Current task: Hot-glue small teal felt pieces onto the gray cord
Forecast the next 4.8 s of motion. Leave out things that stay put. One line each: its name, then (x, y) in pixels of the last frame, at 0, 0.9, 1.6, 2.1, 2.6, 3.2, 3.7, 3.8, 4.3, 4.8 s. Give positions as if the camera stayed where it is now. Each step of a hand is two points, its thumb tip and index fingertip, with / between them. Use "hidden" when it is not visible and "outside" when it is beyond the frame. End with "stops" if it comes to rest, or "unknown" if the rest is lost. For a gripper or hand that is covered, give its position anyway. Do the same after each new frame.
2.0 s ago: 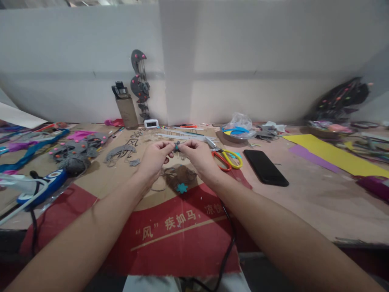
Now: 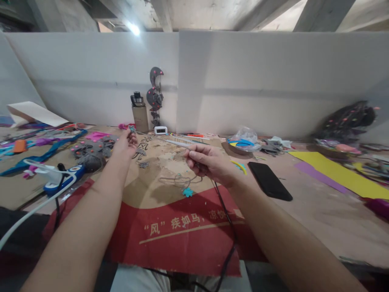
blue hot glue gun: hidden (199, 158) (196, 138) (191, 141) (190, 142) stops
small teal felt piece edged with gray cord: (132, 131) (161, 137) (166, 139) stops
gray cord: (181, 178) (183, 207) stops
left hand: (130, 130)/(129, 132) (160, 135)/(159, 137) (164, 138)/(162, 140) (165, 139)/(164, 139) stops
right hand: (190, 152)/(187, 157) (198, 164)/(204, 164) (192, 152)/(189, 145) (189, 155)/(187, 148) stops

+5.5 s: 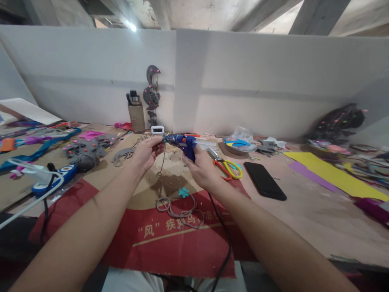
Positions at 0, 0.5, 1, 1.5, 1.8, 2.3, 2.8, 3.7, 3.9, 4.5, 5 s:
blue hot glue gun: (185, 143) (194, 141) (192, 162) (180, 161) stops
small teal felt piece edged with gray cord: (164, 139) (160, 136) (168, 139) (175, 143) (177, 143) (176, 146) (178, 146) (181, 148) stops
gray cord: (176, 207) (177, 208) (179, 207) (184, 207) stops
left hand: (163, 138)/(161, 139) (158, 137)/(156, 138) (168, 139)/(166, 139) (175, 141)/(173, 143) (174, 143)/(173, 144) (174, 150)/(174, 146) (179, 146)/(179, 148) (182, 152)/(185, 150) (182, 148)/(182, 151) (179, 147)/(177, 146) (181, 151)/(182, 149)
right hand: (184, 155)/(183, 149) (192, 149)/(192, 144) (194, 150)/(198, 150) (180, 147)/(183, 143) (179, 148)/(178, 148) (181, 149)/(180, 150) (180, 148)/(182, 150) (184, 147)/(186, 151) (183, 148)/(185, 151) (184, 146)/(185, 150) (183, 144)/(184, 150)

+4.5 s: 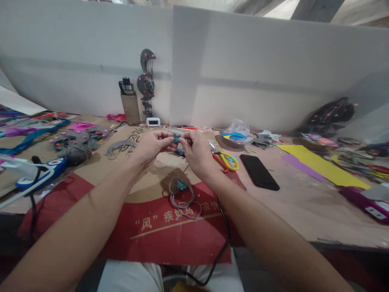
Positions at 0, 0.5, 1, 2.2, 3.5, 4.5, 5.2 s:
small teal felt piece edged with gray cord: (176, 140) (178, 140) (178, 140) (175, 139) (177, 144) (179, 151) (172, 142)
left hand: (176, 139)/(174, 138) (178, 143)/(180, 141) (180, 145)/(179, 143) (173, 142)/(174, 143) (176, 145)/(177, 146) (180, 151)/(180, 151) (170, 144)/(171, 144)
right hand: (181, 138)/(182, 142) (181, 136)/(182, 142) (180, 136)/(182, 143) (178, 143)/(178, 136) (179, 142)/(180, 147) (183, 149)/(182, 151) (178, 147)/(177, 148)

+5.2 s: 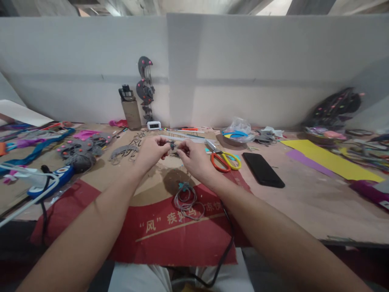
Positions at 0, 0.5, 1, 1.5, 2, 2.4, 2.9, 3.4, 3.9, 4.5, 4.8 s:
blue hot glue gun: (175, 154) (175, 154) (184, 154) (189, 154) (191, 131) (185, 134) (182, 136) (182, 135) (182, 135) (183, 135) (189, 137)
small teal felt piece edged with gray cord: (173, 145) (151, 132) (124, 127) (150, 129) (155, 132) (156, 133) (159, 134) (158, 133) (158, 132) stops
gray cord: (187, 201) (186, 199) (191, 171) (170, 204) stops
left hand: (170, 147)/(171, 146) (151, 133)/(151, 133) (124, 127)/(121, 129) (151, 129)/(150, 128) (155, 131)/(152, 134) (155, 133)/(154, 134) (159, 133)/(156, 136) (160, 133)/(156, 135) (159, 132)/(156, 134) stops
right hand: (178, 150)/(177, 150) (174, 149)/(173, 155) (183, 156)/(178, 162) (190, 161)/(196, 162) (190, 144)/(188, 137) (182, 148)/(179, 143) (181, 148)/(179, 143) (180, 148)/(179, 137) (181, 148)/(180, 140) (181, 149)/(180, 140) (188, 148)/(187, 147)

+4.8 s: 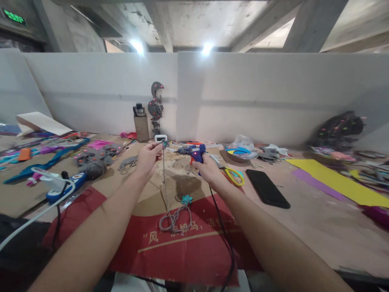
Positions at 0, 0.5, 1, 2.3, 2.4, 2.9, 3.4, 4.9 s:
blue hot glue gun: (194, 152) (186, 168) (186, 168) (186, 168) (186, 168) (186, 168) (186, 168) hidden
small teal felt piece edged with gray cord: (164, 145) (179, 149) (182, 151) (185, 155) (186, 156) (184, 158) (175, 152) (158, 143)
gray cord: (173, 217) (174, 216) (176, 217) (178, 217) (178, 217) (179, 217) (180, 217) (180, 224)
left hand: (165, 144)/(163, 145) (175, 152)/(175, 150) (181, 152)/(181, 153) (184, 156)/(184, 157) (182, 154)/(185, 155) (183, 163)/(184, 164) (175, 152)/(172, 153) (158, 142)/(156, 143)
right hand: (193, 162)/(192, 161) (181, 154)/(189, 151) (187, 152)/(186, 155) (189, 153)/(187, 156) (190, 154)/(188, 157) (186, 159)/(185, 160) (184, 162)/(181, 161) unknown

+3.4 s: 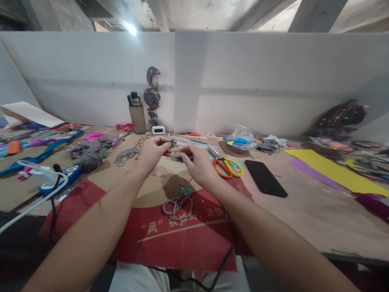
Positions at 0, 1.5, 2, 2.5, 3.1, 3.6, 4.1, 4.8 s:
blue hot glue gun: (179, 159) hidden (196, 138) (189, 140) (187, 141) (187, 141) (186, 141) (192, 155)
small teal felt piece edged with gray cord: (173, 143) (154, 134) (159, 136) (162, 137) (165, 139) stops
left hand: (173, 143)/(170, 144) (155, 133)/(153, 134) (160, 135)/(157, 138) (164, 138)/(159, 141) (168, 138)/(164, 141) stops

